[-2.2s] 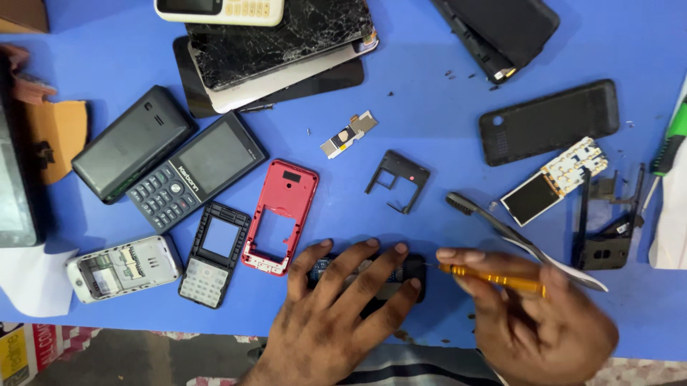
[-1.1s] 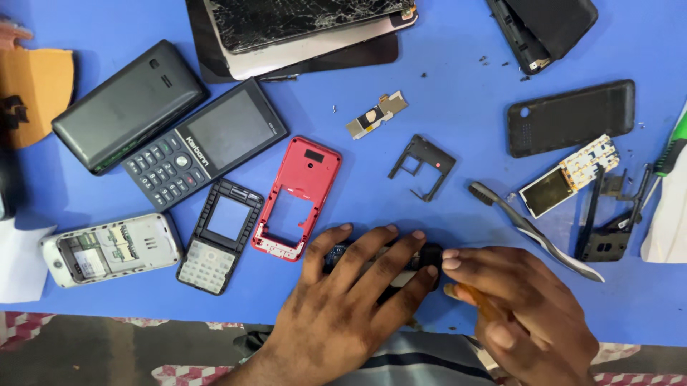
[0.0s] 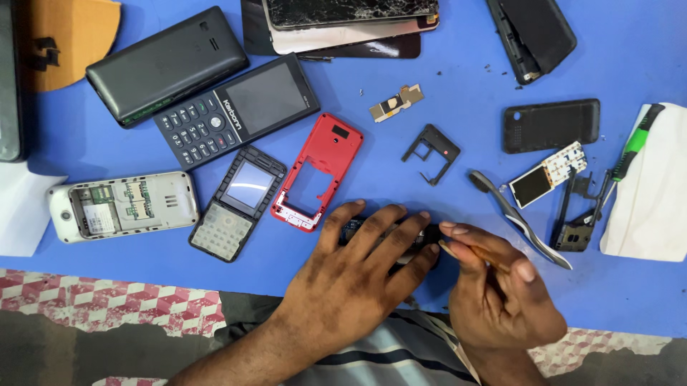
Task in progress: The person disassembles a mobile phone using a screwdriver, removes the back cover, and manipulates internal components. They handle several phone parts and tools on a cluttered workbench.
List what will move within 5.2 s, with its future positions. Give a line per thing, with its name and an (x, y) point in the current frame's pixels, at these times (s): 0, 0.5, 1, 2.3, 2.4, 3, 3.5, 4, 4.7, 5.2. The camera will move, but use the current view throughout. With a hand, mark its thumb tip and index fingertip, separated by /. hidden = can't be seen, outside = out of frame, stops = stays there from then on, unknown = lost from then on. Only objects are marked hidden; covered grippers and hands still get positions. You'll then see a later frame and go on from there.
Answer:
orange precision screwdriver: (488, 257) (478, 244) (544, 234) (644, 260) (627, 246) (606, 239) (593, 266) (572, 254) (589, 320) (445, 335)
black plastic phone mid-frame with long rails: (579, 214) (579, 214) (579, 214) (579, 214) (580, 210) (575, 207) (562, 213) (542, 207) (511, 241) (411, 281)
left hand: (411, 276)/(428, 247) (402, 284)/(424, 253) (397, 279)/(434, 248) (414, 271)/(422, 226) (412, 266)/(418, 227) (358, 257)/(358, 233) (358, 263)/(357, 233) (365, 263)/(366, 232) (383, 275)/(379, 242) (397, 340)/(395, 258)
right hand: (465, 250)/(524, 249) (469, 245)/(511, 223) (525, 234)/(626, 228) (599, 241)/(656, 222) (567, 234)/(621, 221) (553, 232)/(604, 228) (541, 244)/(591, 227) (529, 235)/(581, 215) (545, 286)/(545, 263) (402, 322)/(395, 298)

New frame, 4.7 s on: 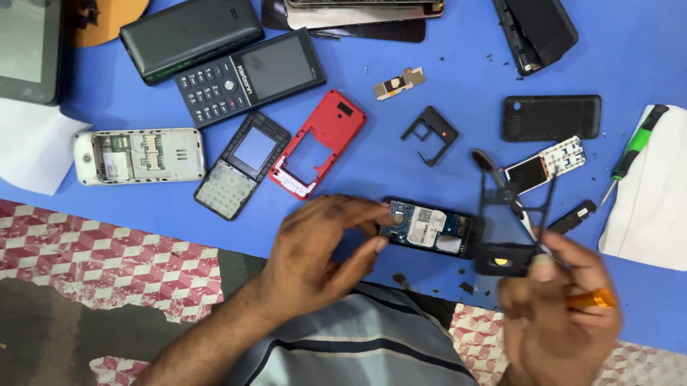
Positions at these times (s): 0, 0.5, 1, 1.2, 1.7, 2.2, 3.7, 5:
orange precision screwdriver: (586, 301) (444, 318) (560, 323) (592, 326) (565, 298) (589, 303) (510, 234) (493, 236)
black plastic phone mid-frame with long rails: (512, 225) (414, 259) (414, 233) (423, 223) (432, 225) (435, 225) (434, 219) (431, 220)
left hand: (385, 243)/(383, 207) (395, 310)/(397, 226) (375, 271)/(402, 216) (390, 259)/(415, 217) (396, 258)/(427, 198) (393, 260)/(419, 189) (394, 233)/(415, 208) (400, 238)/(409, 216)
right hand: (543, 268)/(544, 248) (402, 303)/(397, 281) (515, 294)/(499, 283) (558, 293)/(543, 272) (576, 292)/(547, 279) (649, 312)/(603, 309) (467, 254)/(495, 225) (450, 253)/(478, 227)

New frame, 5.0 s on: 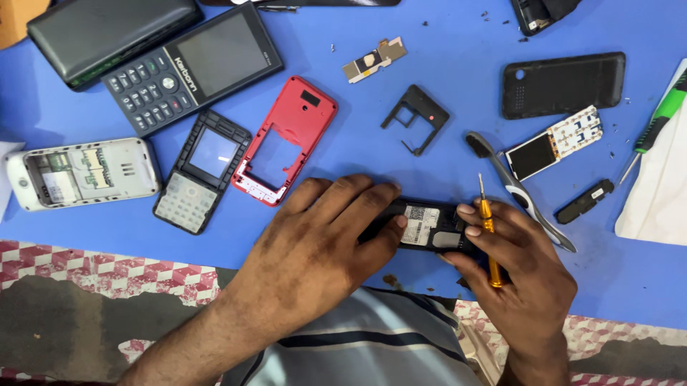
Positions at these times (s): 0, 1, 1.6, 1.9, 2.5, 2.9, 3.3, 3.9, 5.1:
orange precision screwdriver: (489, 236) (453, 264) (492, 238) (493, 243) (426, 237) (424, 233) (428, 235) (407, 232) (390, 240)
black phone body with exposed circuit board: (424, 226) (425, 236) (421, 232) (418, 233) (380, 228) (362, 246) (340, 252) (323, 257) (322, 255)
black plastic phone mid-frame with long rails: (414, 225) (416, 232) (413, 230) (409, 231) (381, 226) (372, 239) (362, 255) (346, 261) (345, 243)
left hand: (378, 250)/(388, 224) (372, 255)/(396, 231) (369, 254)/(397, 227) (373, 284)/(385, 200) (361, 249)/(373, 230) (353, 232)/(341, 203) (332, 309)/(318, 225) (334, 312)/(313, 224) (336, 290)/(331, 265)
right hand: (441, 255)/(472, 228) (428, 268)/(436, 262) (453, 250)/(469, 234) (428, 271)/(470, 227) (381, 256)/(404, 230) (381, 254)/(403, 229) (385, 273)/(431, 231) (367, 289)/(412, 239) (344, 289)/(379, 235)

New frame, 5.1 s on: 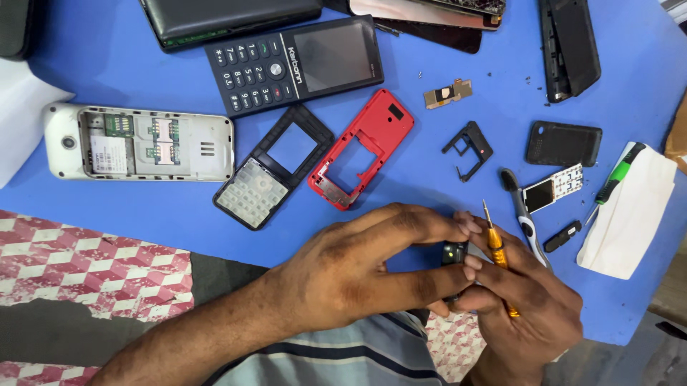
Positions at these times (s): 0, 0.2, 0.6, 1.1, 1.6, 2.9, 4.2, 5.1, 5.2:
orange precision screwdriver: (500, 261) (515, 276) (488, 293) (483, 299) (513, 255) (593, 269) (528, 254) (523, 253) (520, 252)
black phone body with exposed circuit board: (457, 268) (460, 259) (454, 270) (451, 272) (476, 277) (477, 248) (467, 245) (454, 242) (453, 241)
black plastic phone mid-frame with long rails: (453, 259) (453, 257) (446, 275) (444, 277) (466, 284) (469, 248) (460, 244) (448, 242) (447, 241)
left hand: (438, 302)/(461, 278) (447, 307)/(461, 272) (455, 325)/(462, 269) (454, 326)/(458, 271) (448, 323)/(476, 269) (436, 264)/(448, 250) (422, 274)/(456, 223) (424, 252)/(444, 225) (422, 256)/(438, 225)
right hand: (452, 301)/(476, 255) (446, 306)/(479, 260) (438, 290)/(455, 275) (443, 295)/(454, 284) (475, 305)/(492, 249) (550, 285)/(566, 267) (479, 266)/(513, 253) (474, 274)/(505, 254) (473, 271)/(503, 255)

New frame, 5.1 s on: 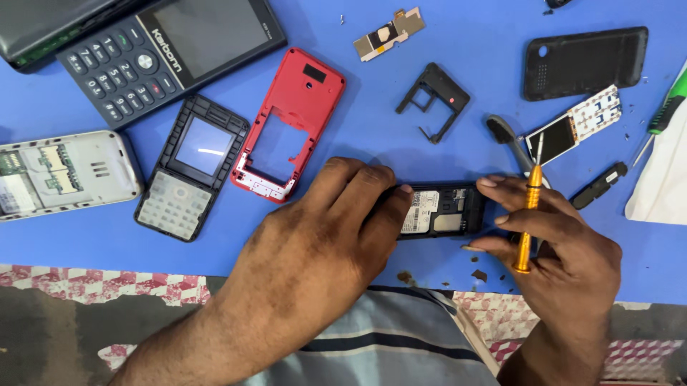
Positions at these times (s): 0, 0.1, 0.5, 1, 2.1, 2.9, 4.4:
orange precision screwdriver: (531, 209) (526, 209) (514, 207) (548, 288) (576, 276) (457, 266) (441, 273)
black phone body with exposed circuit board: (424, 210) (423, 209) (423, 207) (430, 209) (421, 212) (415, 228) (397, 262)
black plastic phone mid-frame with long rails: (416, 211) (415, 210) (417, 207) (421, 209) (413, 212) (408, 226) (388, 265)
left hand: (373, 230)/(392, 194) (373, 234)/(388, 195) (380, 233)/(392, 195) (387, 231)/(403, 191) (390, 237)/(399, 192) (372, 259)/(389, 214) (366, 265)/(380, 244)
right hand: (468, 243)/(506, 214) (466, 240)/(502, 216) (459, 236)/(493, 216) (540, 317)/(530, 275) (604, 302)/(547, 281) (441, 244)/(441, 242) (422, 268)/(432, 263)

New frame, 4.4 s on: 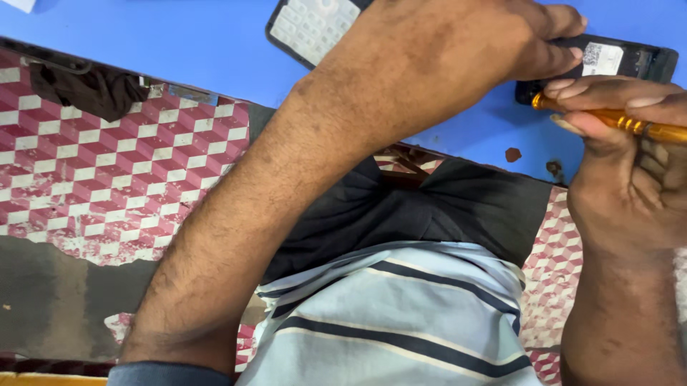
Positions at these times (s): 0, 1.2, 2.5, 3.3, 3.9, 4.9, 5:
orange precision screwdriver: (623, 120) (666, 107) (645, 82) (643, 102) (661, 101) outside outside
black phone body with exposed circuit board: (599, 66) (592, 76) (592, 64) (613, 61) (616, 14) stops
black plastic phone mid-frame with long rails: (588, 66) (580, 76) (594, 61) (615, 53) (629, 10) outside outside
left hand: (553, 70)/(574, 45) (536, 81)/(558, 62) (544, 77)/(571, 34) (527, 103)/(580, 42) (566, 70)/outside outside outside
right hand: (593, 116)/(604, 114) (657, 118)/(640, 118) (664, 144)/(636, 92) (681, 166)/(652, 99) (686, 177)/(674, 108) outside outside

